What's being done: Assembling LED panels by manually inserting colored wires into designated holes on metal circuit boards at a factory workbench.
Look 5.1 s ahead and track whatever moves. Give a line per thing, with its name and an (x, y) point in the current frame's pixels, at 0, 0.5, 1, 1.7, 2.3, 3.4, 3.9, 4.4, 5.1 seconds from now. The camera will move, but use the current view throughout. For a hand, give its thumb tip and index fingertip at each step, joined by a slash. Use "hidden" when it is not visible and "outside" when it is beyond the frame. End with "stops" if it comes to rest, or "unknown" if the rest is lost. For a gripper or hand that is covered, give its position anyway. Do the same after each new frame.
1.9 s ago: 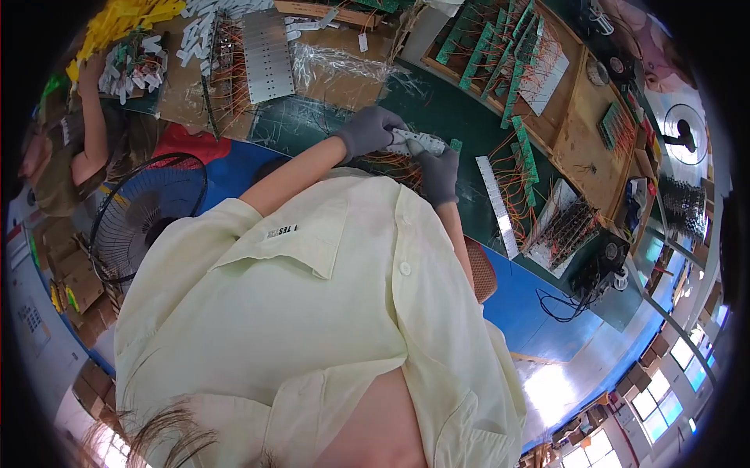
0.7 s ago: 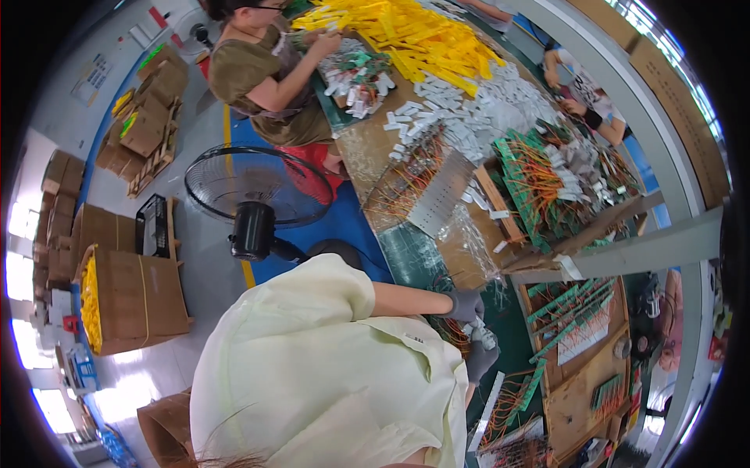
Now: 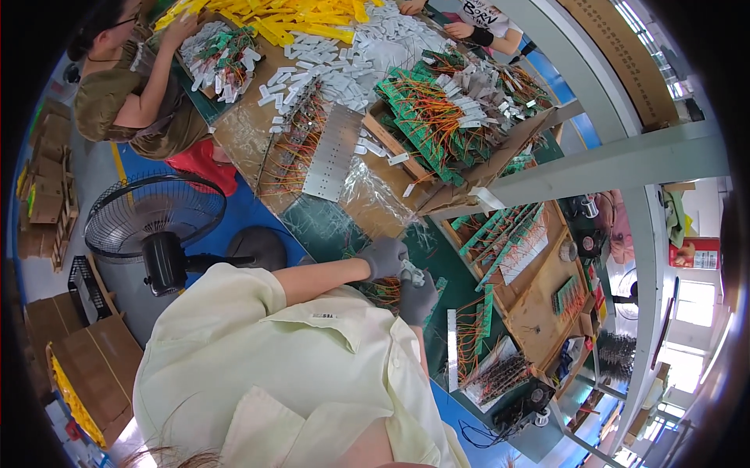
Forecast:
bundle of orange-wired LED boards: (396, 284) (398, 283) (392, 236) (375, 98) (477, 66) (463, 73) (460, 70) (460, 70) (454, 73)
left hand: (402, 264)/(402, 259) (398, 267)/(403, 265) (369, 230)/(373, 217) (300, 84)/(309, 56) (442, 80)/(445, 56) (403, 152)/(417, 128) (323, 154)/(314, 137) (429, 149)/(440, 132) (485, 30)/(482, 23)
right hand: (406, 272)/(412, 271) (408, 278)/(408, 268) (389, 227)/(397, 230) (426, 74)/(424, 71) (526, 63)/(530, 68) (489, 70)/(516, 70) (418, 158)/(432, 137) (504, 119)/(487, 107) (453, 157)/(464, 148)

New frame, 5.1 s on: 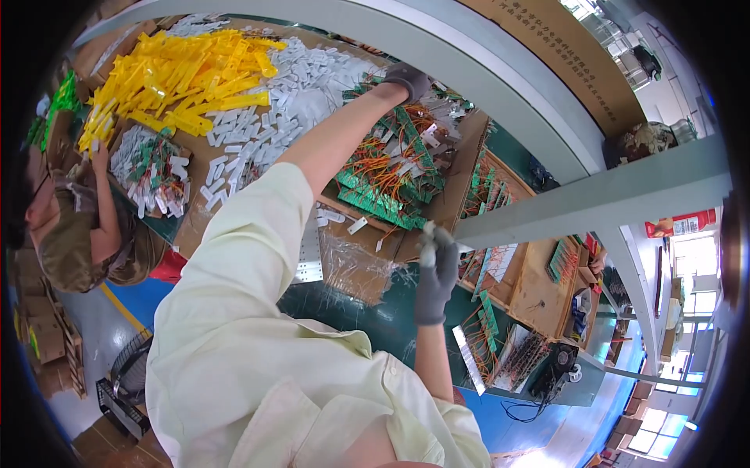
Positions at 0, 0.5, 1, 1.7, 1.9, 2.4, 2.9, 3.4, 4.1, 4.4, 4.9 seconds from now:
bundle of orange-wired LED boards: (412, 129) (431, 136) stops
perforated metal LED panel with orange wires: (309, 252) (309, 252) (308, 245) (270, 242) (200, 358) (384, 309) (395, 325) (392, 332) (396, 318) (399, 325) (394, 319)
left hand: (435, 72)/(430, 62) (386, 93)/(376, 79) (308, 228)/(300, 220) (236, 166)/(239, 157) (266, 214)/(234, 194) (315, 171)/(296, 136) (347, 223)/(324, 187) (325, 177)/(311, 147) (375, 308)/(369, 303) (387, 319)/(387, 311) (386, 319)/(383, 313)
right hand: (429, 247)/(437, 229) (377, 265)/(379, 258) (330, 239)/(337, 237) (320, 152)/(322, 143) (342, 196)/(338, 174) (402, 332)/(405, 323) (405, 343)/(407, 333) (399, 347)/(402, 337) (405, 323)/(403, 316) (406, 324)/(403, 318) (399, 308)/(398, 303)

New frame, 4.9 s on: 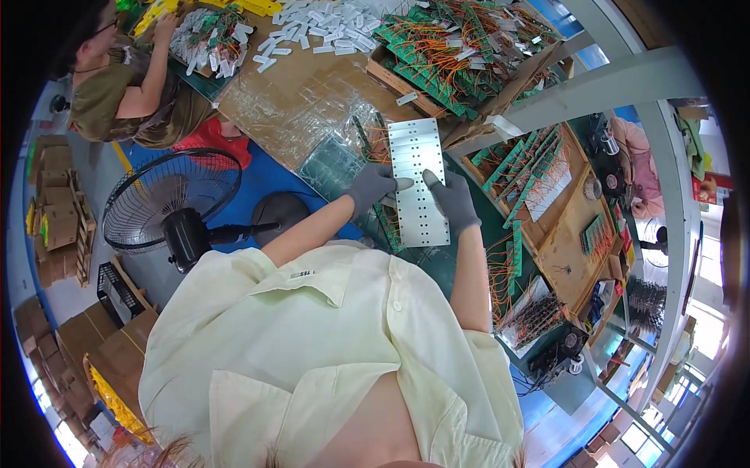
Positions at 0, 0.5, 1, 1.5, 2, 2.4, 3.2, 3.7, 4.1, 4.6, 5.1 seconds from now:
perforated metal LED panel with orange wires: (418, 183) (415, 181) (456, 183) (450, 164) (410, 175) (419, 175) (407, 195) (403, 192) (407, 206) stops
narrow metal LED strip with orange wires: hidden hidden (361, 144) (356, 138) (406, 205) (405, 184) hidden hidden hidden hidden hidden
left hand: (409, 183)/(407, 181) (406, 174)/(407, 175) (367, 138)/(366, 137) (315, 132)/(317, 125) (393, 182)/(408, 175) (389, 176)/(400, 171) (389, 186)/(404, 180) (416, 195)/(424, 192) (419, 207)/(428, 205) (424, 208)/(429, 205) (424, 199)/(428, 194)
right hand: (426, 174)/(425, 174) (425, 170)/(420, 176) (451, 193)/(459, 171) (473, 193)/(477, 180) (417, 178)/(416, 167) (439, 204)/(469, 178) (433, 202)/(438, 199) (443, 204)/(443, 203) (446, 209)/(440, 204) (446, 203)/(443, 199) (438, 198)/(438, 198)

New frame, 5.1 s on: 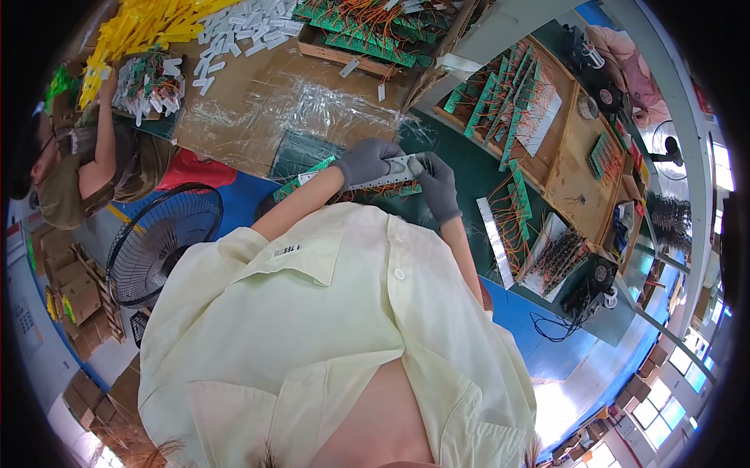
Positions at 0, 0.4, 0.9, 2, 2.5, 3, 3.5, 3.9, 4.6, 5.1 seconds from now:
perforated metal LED panel with orange wires: (379, 174) (378, 182) (381, 182) (381, 186) (386, 183) (383, 184) (380, 177) (377, 185) (395, 191) (381, 182)
left hand: (398, 167)/(402, 159) (393, 181)/(406, 174) (399, 174)/(402, 163) (399, 180)/(403, 173) (395, 183)/(404, 175) (394, 184)/(402, 178) (395, 175)/(400, 165) (391, 180)/(401, 175) (398, 177)/(395, 171) (398, 177)/(398, 164)

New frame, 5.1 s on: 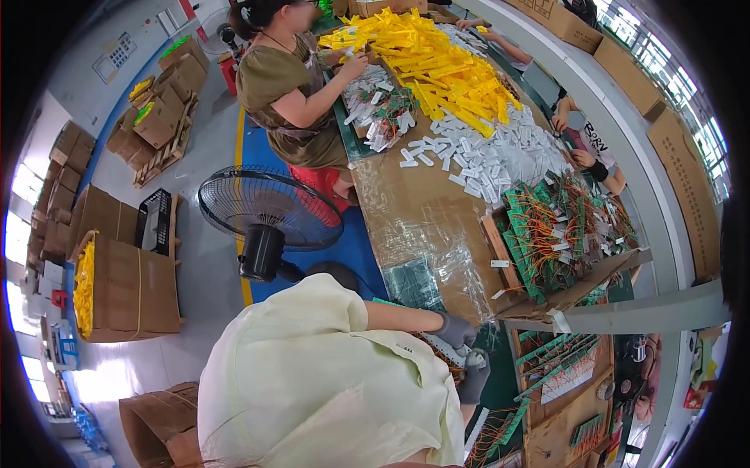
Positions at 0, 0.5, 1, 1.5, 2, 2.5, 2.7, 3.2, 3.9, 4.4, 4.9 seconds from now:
left hand: (460, 356)/(466, 348) (460, 353)/(462, 345) (466, 347)/(470, 343) (465, 344)/(467, 342) (463, 344)/(463, 341) (464, 348)/(463, 343) (471, 345)/(468, 339) (458, 345)/(461, 345) (466, 340)/(471, 335) (456, 336)/(465, 331) (462, 343)/(463, 338)
right hand: (474, 353)/(473, 353) (475, 348)/(476, 351) (490, 349)/(486, 346) (478, 342)/(476, 342) (476, 345)/(473, 343) (476, 345)/(475, 346) (483, 346)/(483, 343) (474, 346)/(471, 343) (485, 347)/(482, 345) (474, 346)/(475, 343) (473, 347)/(478, 345)

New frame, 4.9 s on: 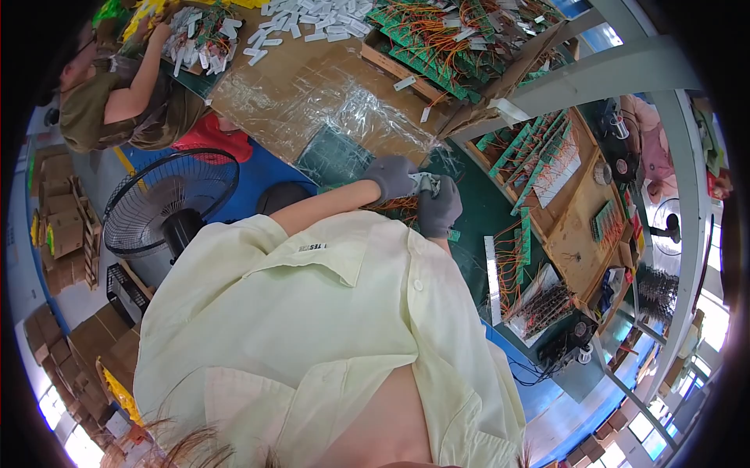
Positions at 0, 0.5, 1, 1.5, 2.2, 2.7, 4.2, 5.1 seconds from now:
left hand: (415, 184)/(414, 178) (408, 176)/(413, 170) (410, 189)/(412, 182) (415, 194)/(422, 184) (414, 185)/(424, 162) (423, 192)/(420, 186) (417, 189)/(417, 184) (410, 174)/(413, 171)
right hand: (429, 181)/(434, 177) (435, 178)/(438, 175) (425, 185)/(425, 181) (434, 186)/(422, 186) (423, 189)/(425, 183) (428, 190)/(431, 183) (428, 185)/(437, 182) (418, 185)/(422, 181)

